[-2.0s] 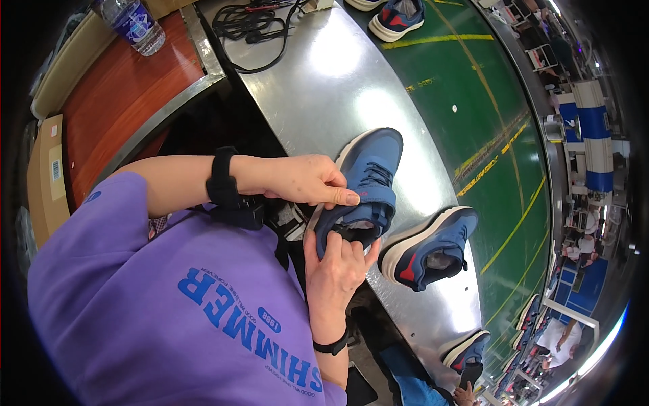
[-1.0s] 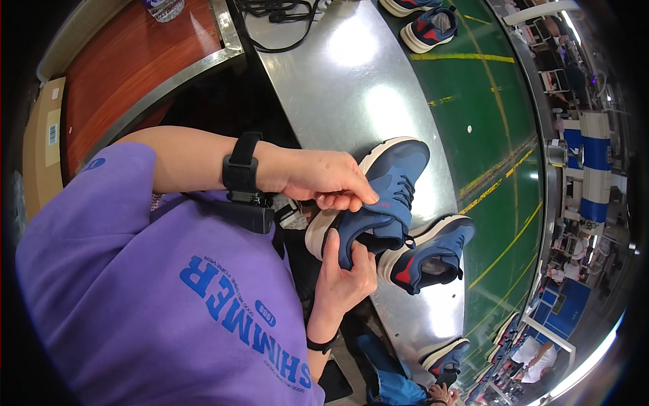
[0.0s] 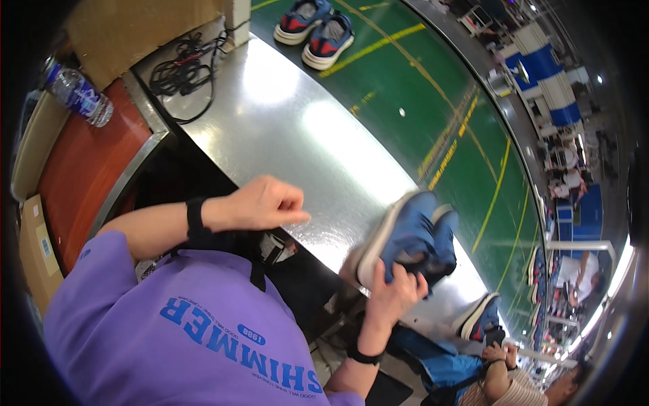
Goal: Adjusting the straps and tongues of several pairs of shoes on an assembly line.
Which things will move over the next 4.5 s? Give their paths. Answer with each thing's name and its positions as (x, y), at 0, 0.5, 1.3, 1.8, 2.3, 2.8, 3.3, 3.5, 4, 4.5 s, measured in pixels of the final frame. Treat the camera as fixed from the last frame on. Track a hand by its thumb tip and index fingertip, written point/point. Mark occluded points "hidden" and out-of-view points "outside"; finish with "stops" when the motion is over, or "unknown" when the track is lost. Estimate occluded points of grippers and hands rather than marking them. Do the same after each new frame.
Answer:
blue strap sneaker: (401, 239) (437, 272) stops
blue strap sneaker: (301, 20) (300, 13) (309, 76) (282, 123) stops
blue strap sneaker: (329, 41) (328, 38) (335, 117) (330, 164) (323, 160) (333, 173) stops
left hand: (304, 218)/(285, 215) (316, 60)/(328, 35) (299, 156)/(302, 121) (290, 238)/(290, 209) (290, 221)/(286, 206) (286, 223)/(286, 208) (289, 219)/(291, 207) (296, 221)/(296, 209) (314, 184)/(340, 170) (321, 199)/(337, 193)
right hand: (380, 263)/(394, 267) (391, 270)/(409, 267) (354, 239)/(375, 230) (350, 205)/(326, 214) (340, 175)/(333, 194) (362, 187)/(350, 205) (341, 193)/(324, 209) (328, 187)/(311, 212) (260, 223)/(313, 202) (267, 224)/(301, 202)

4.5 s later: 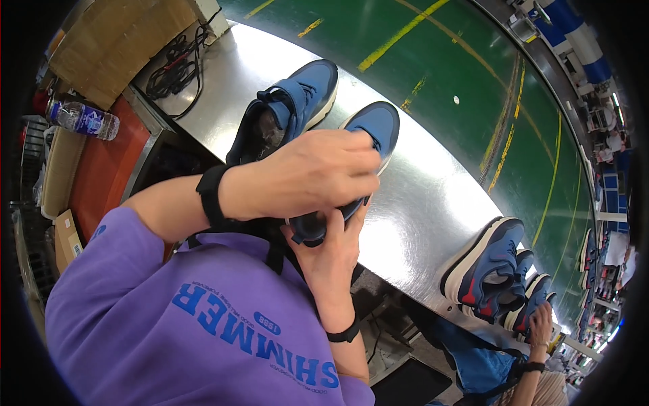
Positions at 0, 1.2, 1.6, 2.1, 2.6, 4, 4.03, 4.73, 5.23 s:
blue strap sneaker: (286, 110) (292, 124) (289, 125) (289, 118) (287, 164) (257, 156) (257, 156) (247, 138) (401, 185)
blue strap sneaker: (355, 162) (433, 206) stops
left hand: (344, 199)/(362, 190) (278, 214)/(281, 185) (293, 135)/(298, 105) (288, 149)/(285, 141) (268, 142)/(261, 149) (243, 155)/(236, 169) (242, 156)/(235, 170) (209, 191)/(220, 133) (262, 197)/(283, 154)
right hand: (291, 228)/(325, 202) (391, 246)/(427, 239) (255, 204)/(281, 172) (255, 179)/(264, 162) (264, 227)/(275, 222) (237, 223)/(247, 221) (235, 222)/(244, 220) (216, 207)/(222, 200) (358, 214)/(372, 221)

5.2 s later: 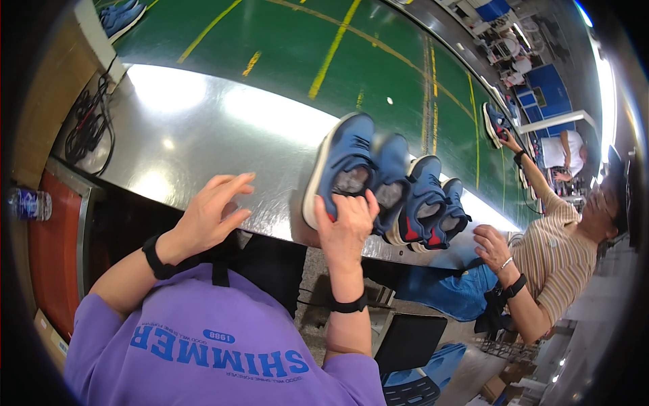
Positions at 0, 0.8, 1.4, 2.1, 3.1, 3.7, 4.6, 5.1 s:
blue strap sneaker: (342, 167) (379, 180) stops
left hand: (245, 213)/(252, 174) (220, 182)/(222, 165) (225, 185)/(226, 170) (275, 121)/(283, 109) (268, 112)/(272, 112) (268, 113)/(272, 112) (276, 112)/(278, 112) (274, 107)/(278, 107)
right hand: (319, 199)/(331, 199) (280, 172)/(292, 157) (295, 95)/(289, 93) (380, 115)/(379, 113) (299, 99)/(301, 98) (296, 99)/(299, 98) (298, 104)/(300, 103) (308, 91)/(308, 92)

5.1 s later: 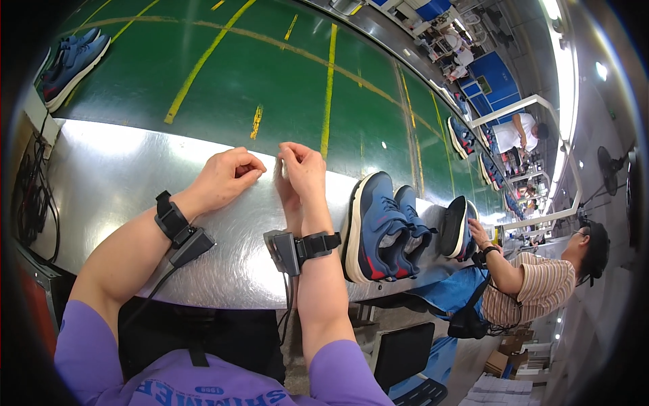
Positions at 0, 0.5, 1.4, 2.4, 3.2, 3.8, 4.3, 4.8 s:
right hand: (285, 147)/(283, 147) (275, 154)/(274, 153) (272, 162)/(273, 159) (267, 166)/(270, 159) stops

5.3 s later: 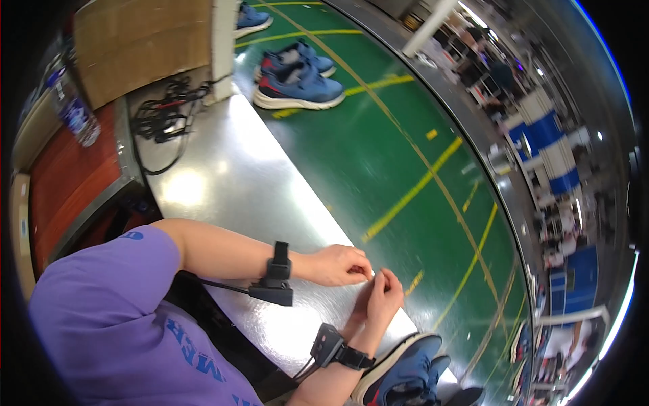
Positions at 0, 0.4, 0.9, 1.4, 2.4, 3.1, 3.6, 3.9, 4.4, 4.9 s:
blue strap sneaker: (297, 63) (297, 63) (281, 64) (237, 205) (230, 218) stops
blue strap sneaker: (298, 89) (298, 89) (305, 95) (289, 261) (283, 268) (278, 295) (279, 306) (280, 301) (284, 294) (277, 305)
left hand: (361, 281)/(366, 277) (286, 111)/(306, 91) (280, 110)/(285, 83) (232, 305)/(241, 278) (281, 300)/(280, 293) (231, 342)/(227, 331) (239, 351)/(239, 339) (238, 348)/(244, 337) (249, 354)/(245, 341) (217, 277)/(218, 251)
right hand: (380, 275)/(383, 270) (379, 271)/(381, 268) (375, 263)/(374, 263) (383, 264)/(385, 262) (233, 302)/(274, 298) (315, 321)/(274, 334) (338, 312)/(323, 330) (309, 322)/(296, 340) (294, 320)/(291, 328) (222, 333)/(253, 341)

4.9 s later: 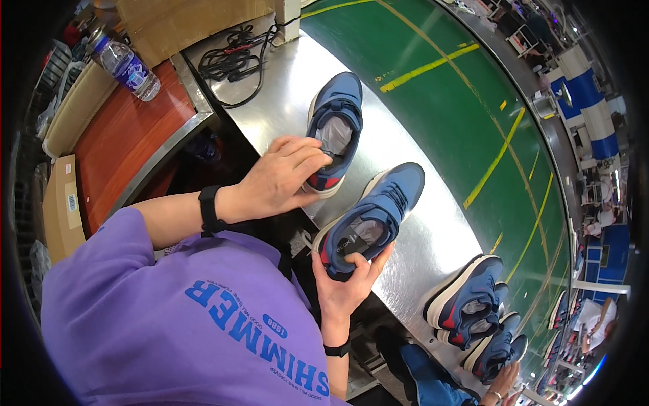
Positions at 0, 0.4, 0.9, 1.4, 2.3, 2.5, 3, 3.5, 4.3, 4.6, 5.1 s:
blue strap sneaker: (334, 130) (326, 153) (333, 154) (331, 175) (320, 182) (322, 182) (324, 181) (319, 180) (437, 240) (449, 259) (443, 251)
blue strap sneaker: (371, 218) (428, 232) stops
left hand: (318, 191)/(326, 160) (318, 240)/(328, 209) (341, 192)/(343, 185) (316, 146)/(321, 146) (337, 153)/(315, 172) (338, 160)/(315, 176) (332, 180)/(313, 198) (312, 186)/(314, 185) (312, 210)/(329, 206) (313, 170)/(321, 158) (311, 168)/(318, 159)
right hand: (314, 254)/(349, 256) (414, 261)/(448, 267) (300, 210)/(315, 205) (311, 223)/(325, 227) (300, 232)/(311, 242) (309, 231)/(321, 240) (312, 232)/(324, 241) (302, 230)/(314, 237) (416, 259)/(423, 268) (436, 273)/(447, 284) (383, 169)/(396, 160)

